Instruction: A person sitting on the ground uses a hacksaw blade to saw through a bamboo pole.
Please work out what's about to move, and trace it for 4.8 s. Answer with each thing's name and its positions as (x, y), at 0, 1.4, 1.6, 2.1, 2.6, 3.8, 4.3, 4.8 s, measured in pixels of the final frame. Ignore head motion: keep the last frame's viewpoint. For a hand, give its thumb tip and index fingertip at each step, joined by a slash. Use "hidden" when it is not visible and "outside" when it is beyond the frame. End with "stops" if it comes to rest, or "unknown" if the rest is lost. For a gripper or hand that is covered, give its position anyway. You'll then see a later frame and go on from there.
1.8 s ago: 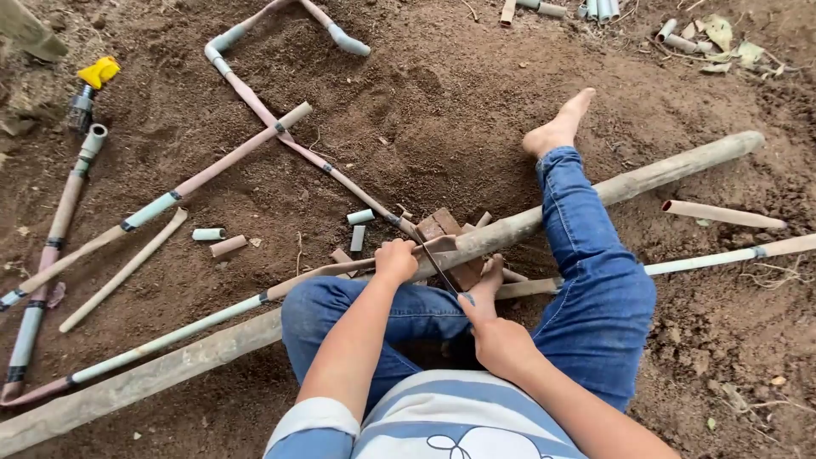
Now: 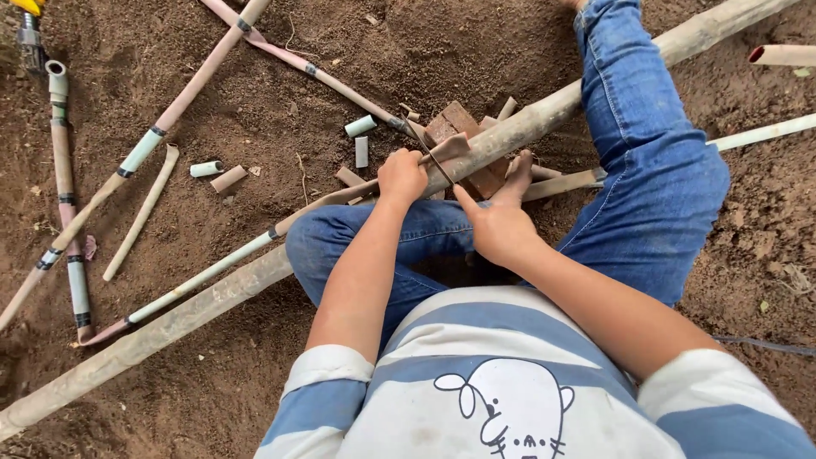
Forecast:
hacksaw blade: (431, 156) (433, 157) (453, 182) (450, 182) (436, 174) (442, 174) (440, 181) (431, 168)
right hand: (471, 218)/(469, 179) (480, 217)/(466, 184) (502, 245)/(483, 210) (497, 248)/(485, 211) (478, 236)/(458, 204) (494, 242)/(468, 204) (493, 249)/(475, 213) (480, 224)/(458, 194)

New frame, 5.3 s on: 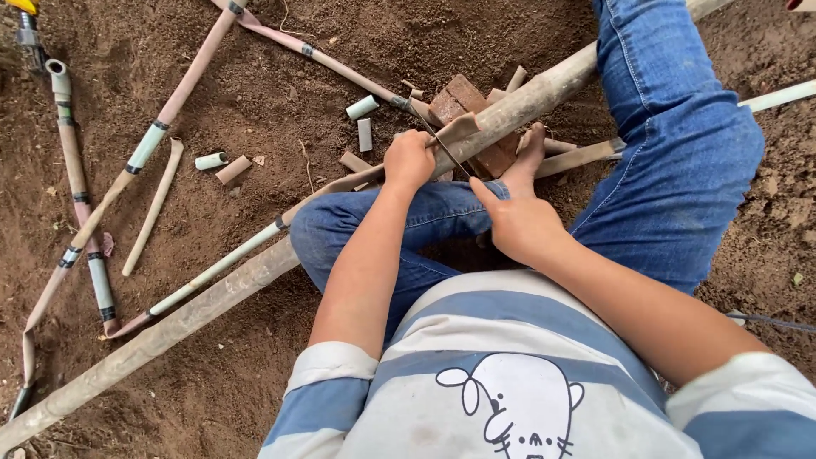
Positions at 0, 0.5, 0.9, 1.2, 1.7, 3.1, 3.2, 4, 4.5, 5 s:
hacksaw blade: (441, 145) (448, 156) (461, 167) (466, 166) (467, 168) (433, 148) (442, 160) (441, 147) (431, 138) (441, 130)
thin taped pipe with flattened brown end: (279, 224) (289, 233) (286, 225) (289, 224) (288, 223) (287, 235) (287, 238) (292, 231) (291, 236) (297, 224)
right hand: (497, 208)/(474, 174) (493, 206)/(477, 174) (515, 231)/(492, 194) (521, 236)/(503, 199) (520, 240)/(505, 199) (493, 205)/(471, 176) (506, 218)/(477, 183) (499, 177)/(519, 140) (511, 169)/(491, 141) (492, 185)/(483, 152)

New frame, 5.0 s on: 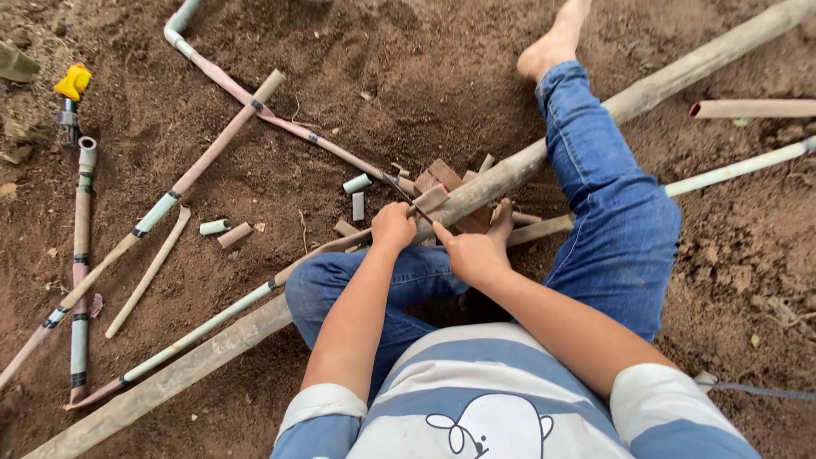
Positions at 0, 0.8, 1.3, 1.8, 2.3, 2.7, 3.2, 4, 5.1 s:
hacksaw blade: (411, 200) (437, 215) (429, 203) (410, 184) (444, 221) (443, 216) (423, 199) (438, 209) (427, 199)
left hand: (411, 218)/(407, 220) (411, 211)/(413, 211) (417, 212)/(419, 212) (421, 209)/(422, 209) (416, 209)/(419, 209) stops
right hand: (455, 247)/(446, 219) (481, 271)/(465, 242) (477, 251)/(461, 222) (463, 236)/(444, 207) (562, 117)/(532, 132) outside/(607, 2) outside outside outside

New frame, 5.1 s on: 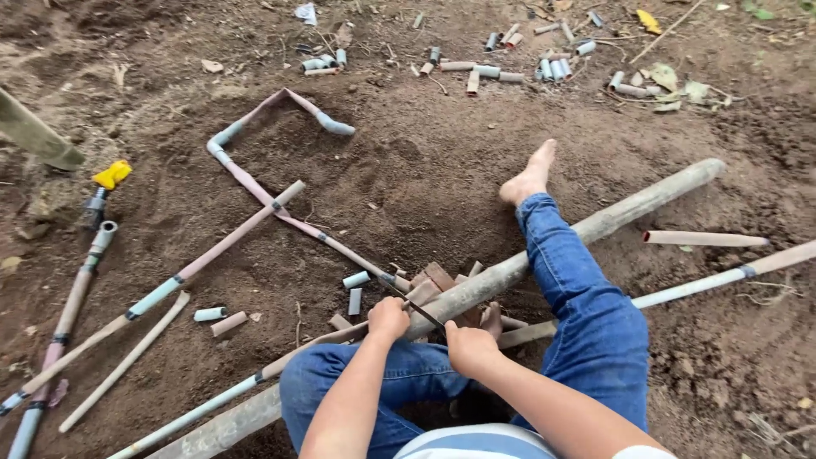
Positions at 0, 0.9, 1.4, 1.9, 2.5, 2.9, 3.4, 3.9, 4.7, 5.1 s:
hacksaw blade: (416, 306) (439, 333) (410, 297) (416, 303) (444, 334) (426, 312) (410, 298) (434, 321) (417, 304) (409, 300)

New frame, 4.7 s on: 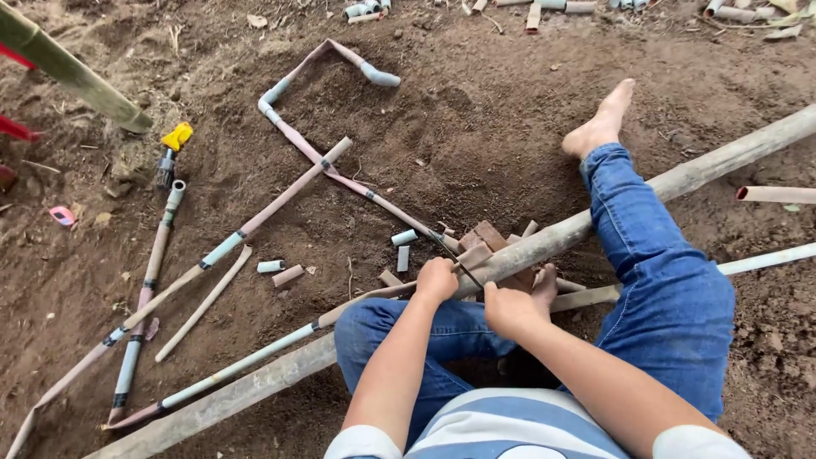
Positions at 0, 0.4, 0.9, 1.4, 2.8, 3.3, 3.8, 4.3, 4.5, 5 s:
hacksaw blade: (459, 264) (452, 259) (476, 287) (459, 264) (481, 286) (460, 261) (489, 291) (499, 286) (491, 283) (471, 266)
right hand: (641, 83)/(624, 96) (640, 87)/(623, 100) (643, 85)/(616, 106) (630, 84)/(622, 99) (633, 86)/(626, 103) (645, 82)/(618, 107) (645, 84)/(616, 114) (647, 70)/(627, 93) (643, 77)/(627, 95) (534, 203)/(543, 176)

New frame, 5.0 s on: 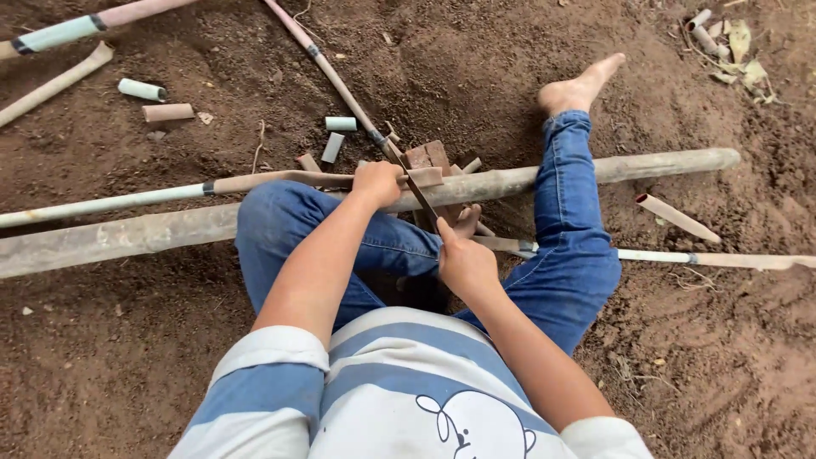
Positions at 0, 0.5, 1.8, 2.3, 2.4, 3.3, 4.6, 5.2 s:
hacksaw blade: (416, 189) (410, 193) (406, 184) (397, 170) (402, 177) (399, 170) (405, 171) (407, 189)
left hand: (398, 186)/(397, 185) (391, 185)/(390, 188) (389, 180)/(388, 189) (387, 181)/(389, 190) (387, 181)/(389, 187) (386, 181)/(387, 187) (395, 179)/(394, 187) (385, 170)/(385, 177)
right hand: (507, 153)/(521, 129) (443, 256)/(436, 229) (440, 246)/(429, 215) (427, 222)/(415, 192) (433, 236)/(421, 200) (427, 224)/(415, 189) (432, 221)/(427, 193) (434, 251)/(427, 218)

